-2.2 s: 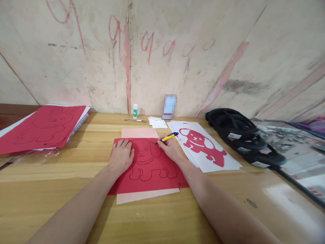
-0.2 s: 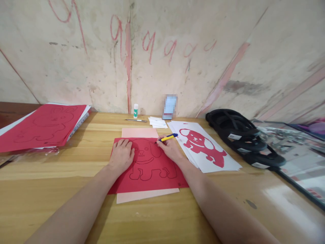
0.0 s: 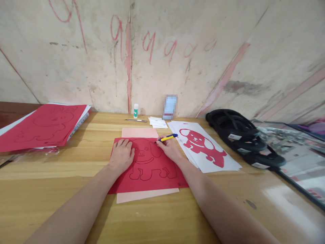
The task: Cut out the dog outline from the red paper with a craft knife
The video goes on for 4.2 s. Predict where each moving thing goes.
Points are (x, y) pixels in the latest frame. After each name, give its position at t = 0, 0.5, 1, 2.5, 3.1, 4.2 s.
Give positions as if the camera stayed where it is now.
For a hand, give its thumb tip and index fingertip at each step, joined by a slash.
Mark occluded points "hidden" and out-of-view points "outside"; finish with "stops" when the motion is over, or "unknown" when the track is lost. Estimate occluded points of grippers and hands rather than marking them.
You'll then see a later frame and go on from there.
yellow and blue pen-style tool: (167, 138) (166, 138) (174, 135) (176, 137) stops
left hand: (132, 148)/(133, 146) (132, 148)/(133, 146) (132, 148)/(133, 146) (123, 146)/(121, 139) (122, 148)/(121, 140) (126, 154)/(130, 148)
right hand: (158, 142)/(158, 143) (158, 141)/(158, 143) (164, 136)/(165, 137) (166, 137)/(167, 139) stops

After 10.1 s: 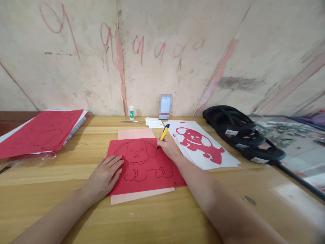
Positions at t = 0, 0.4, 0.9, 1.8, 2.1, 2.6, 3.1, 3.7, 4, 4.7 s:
yellow and blue pen-style tool: (164, 134) (163, 134) (164, 134) (163, 134) (163, 134) (163, 135) (162, 135) (167, 134) (167, 131) (172, 140)
right hand: (158, 142)/(159, 144) (159, 143)/(159, 144) (159, 143)/(160, 144) (158, 143)/(159, 145) (159, 144)/(159, 145) (159, 144)/(159, 145) (159, 145)/(159, 145) (161, 141)/(161, 142) (160, 138)/(162, 139) (165, 147)/(166, 148)

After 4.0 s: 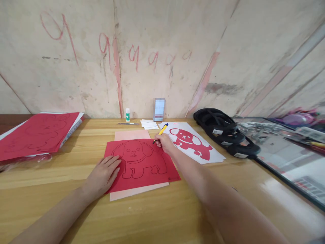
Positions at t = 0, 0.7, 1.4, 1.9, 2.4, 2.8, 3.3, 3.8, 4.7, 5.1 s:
yellow and blue pen-style tool: (161, 131) (166, 139) stops
left hand: (118, 169)/(122, 162) (118, 171)/(124, 163) (119, 173)/(125, 168) (119, 174)/(125, 168) (119, 174)/(125, 169) (119, 174)/(124, 169) (119, 175)/(125, 168) (119, 174)/(124, 168) (119, 174)/(124, 169) (124, 188)/(130, 173)
right hand: (155, 138)/(157, 139) (160, 147)/(160, 147) stops

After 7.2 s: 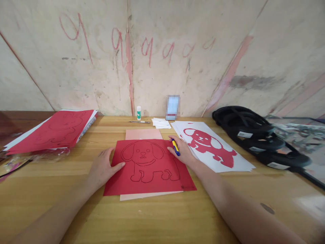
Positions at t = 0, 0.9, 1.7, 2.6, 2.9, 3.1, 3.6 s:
yellow and blue pen-style tool: (175, 146) (177, 145) (174, 148) (172, 134) (165, 138) stops
red paper with dog outline: (148, 165) (148, 166) (135, 158) stops
left hand: (123, 161)/(115, 149) (127, 144)/(123, 141) (112, 135)/(113, 134) (155, 188)/(152, 173) (153, 188)/(152, 173) stops
right hand: (169, 147)/(169, 138) (172, 143)/(170, 137) (165, 144)/(162, 139) (160, 137)/(161, 138) (154, 138)/(156, 141) (155, 140)/(157, 143) (155, 142)/(157, 145)

